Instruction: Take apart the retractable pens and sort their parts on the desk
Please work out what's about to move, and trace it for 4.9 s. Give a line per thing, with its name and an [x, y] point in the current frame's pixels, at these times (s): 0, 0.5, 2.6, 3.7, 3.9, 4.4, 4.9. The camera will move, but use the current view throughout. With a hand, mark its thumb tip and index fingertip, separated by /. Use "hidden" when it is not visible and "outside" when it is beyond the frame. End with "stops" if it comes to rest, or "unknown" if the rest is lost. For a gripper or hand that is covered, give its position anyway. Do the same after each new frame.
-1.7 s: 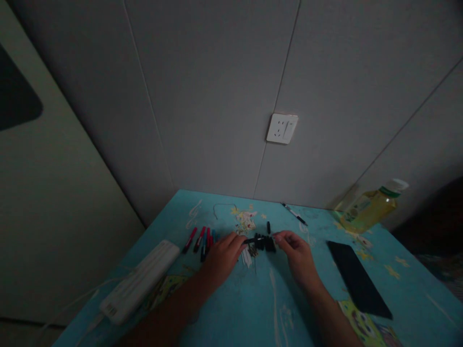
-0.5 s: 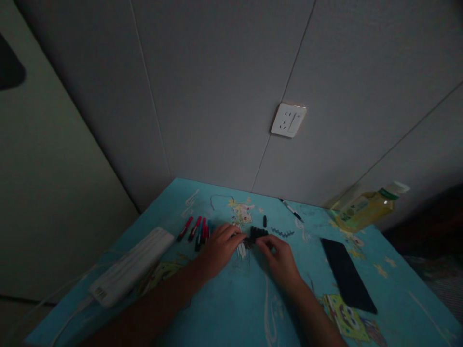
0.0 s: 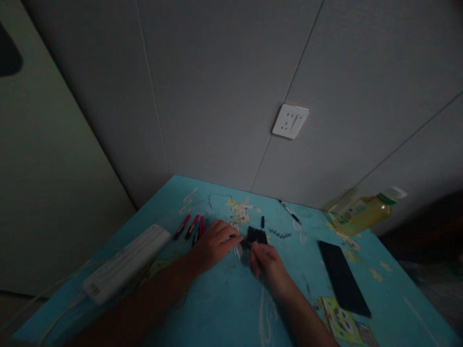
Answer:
blue retractable pen with black grip: [241, 241] [231, 228] [254, 217] [287, 213] [291, 212] stops
left hand: [235, 242]/[243, 239] [231, 224]/[234, 222] [234, 238]/[224, 208] [246, 277]/[248, 285] stops
right hand: [255, 242]/[250, 262] [250, 248]/[246, 241] [268, 238]/[262, 234] unknown

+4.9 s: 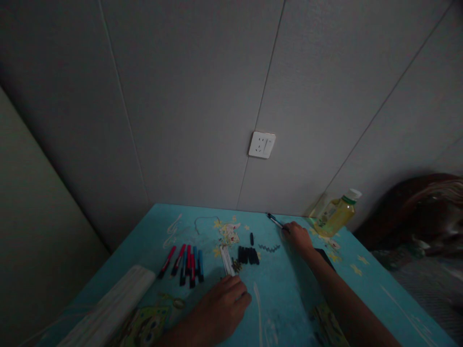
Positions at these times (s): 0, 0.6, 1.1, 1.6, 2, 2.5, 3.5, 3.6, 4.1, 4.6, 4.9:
blue pen barrel: [200, 264] [200, 264] [200, 264] [200, 264] [200, 264] [209, 267] [241, 278] [243, 281] [246, 288] [246, 285] [244, 276]
left hand: [243, 303]/[245, 307] [246, 306]/[242, 307] [204, 255]/[200, 256] [201, 255]/[193, 259] [200, 254]/[192, 261] [214, 264]/[206, 265] [232, 286]/[233, 274] [232, 286]/[234, 274] [235, 292]/[234, 283] [236, 288]/[235, 280] [231, 275]/[234, 267]
right hand: [286, 230]/[284, 229] [280, 226]/[279, 224] [235, 283]/[228, 277] [235, 282]/[230, 281] [236, 285]/[230, 282] [235, 285]/[230, 284] [240, 284]/[236, 274] [240, 287]/[236, 275] [241, 292]/[236, 278] [241, 288]/[237, 275] [243, 284]/[240, 273]

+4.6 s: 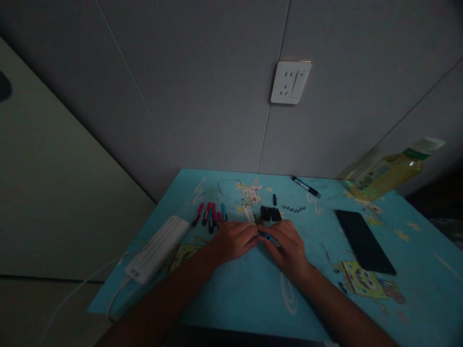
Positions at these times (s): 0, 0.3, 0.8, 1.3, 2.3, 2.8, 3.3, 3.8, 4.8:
blue pen barrel: [268, 237] [266, 230] [257, 228] [258, 220] [255, 227] [258, 227] [258, 229] [259, 229] [256, 225]
left hand: [258, 239]/[257, 233] [253, 229]/[256, 222] [252, 220]/[251, 217] [249, 215]/[247, 210] [256, 233]/[261, 219] [256, 233]/[260, 222] [257, 234]/[260, 225] [256, 235]/[260, 227] [253, 231]/[256, 222]
right hand: [263, 240]/[258, 229] [265, 236]/[262, 227] [257, 236]/[252, 230] [264, 229]/[259, 220] [261, 195]/[259, 190] [256, 191]/[255, 191] [277, 219]/[274, 218] [275, 224]/[265, 216] [275, 224]/[267, 217]

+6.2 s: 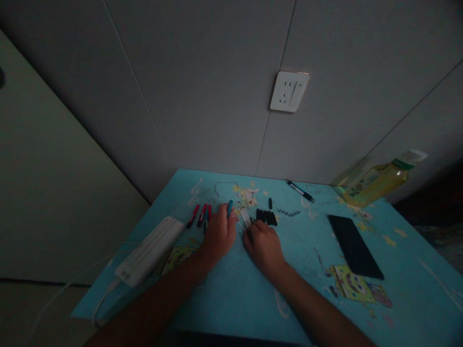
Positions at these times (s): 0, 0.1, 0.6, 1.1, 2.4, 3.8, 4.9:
blue pen barrel: [229, 210] [230, 210] [232, 212] [246, 228] [247, 225] hidden hidden
white ink refill: [245, 220] [245, 220] [248, 220] [251, 220] [263, 218] hidden [250, 224]
left hand: [234, 214]/[236, 214] [234, 214]/[237, 214] [240, 215]/[240, 219] [252, 230]/[248, 240] [250, 230]/[257, 219] [238, 219]/[238, 221] [243, 228]/[241, 231]
right hand: [249, 234]/[250, 236] [249, 233]/[249, 236] [257, 226]/[254, 228] [256, 226]/[251, 225] [277, 216]/[273, 218] [255, 226]/[253, 223] [263, 226]/[259, 218]

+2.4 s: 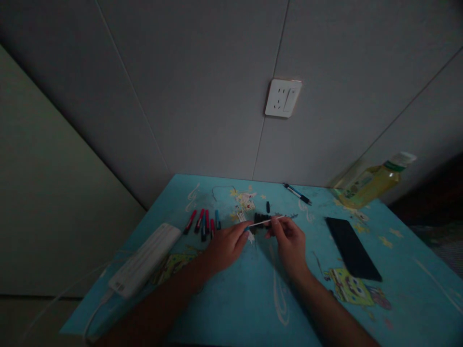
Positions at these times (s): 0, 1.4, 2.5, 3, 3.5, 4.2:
white ink refill: [261, 223] hidden [249, 229] stops
left hand: [248, 235]/[255, 223] [236, 224]/[236, 226] [241, 233]/[239, 236] [242, 234]/[250, 226] stops
right hand: [275, 221]/[271, 223] [253, 231]/[251, 227] [261, 230]/[257, 223] [262, 230]/[258, 225] [263, 230]/[258, 227] [262, 230]/[260, 220]

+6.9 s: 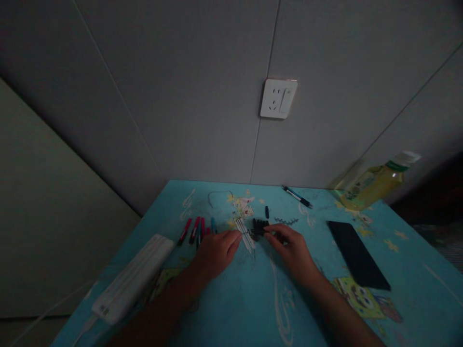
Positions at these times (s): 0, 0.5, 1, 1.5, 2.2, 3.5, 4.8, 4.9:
black pen grip section: [266, 230] [262, 232] [260, 233] [256, 236] [247, 249] [250, 242] [251, 227] [250, 224]
left hand: [240, 239]/[241, 239] [240, 241]/[241, 241] [239, 241]/[240, 240] [241, 245]/[242, 246] [247, 255]/[243, 250] [246, 248]/[248, 241] [239, 242]/[246, 232] [237, 241]/[248, 231]
right hand: [268, 236]/[264, 232] [269, 236]/[264, 231] [270, 236]/[265, 230] [266, 240]/[259, 235] [255, 250]/[253, 252] [260, 243]/[258, 246] [280, 220]/[278, 217] [279, 219]/[277, 218]

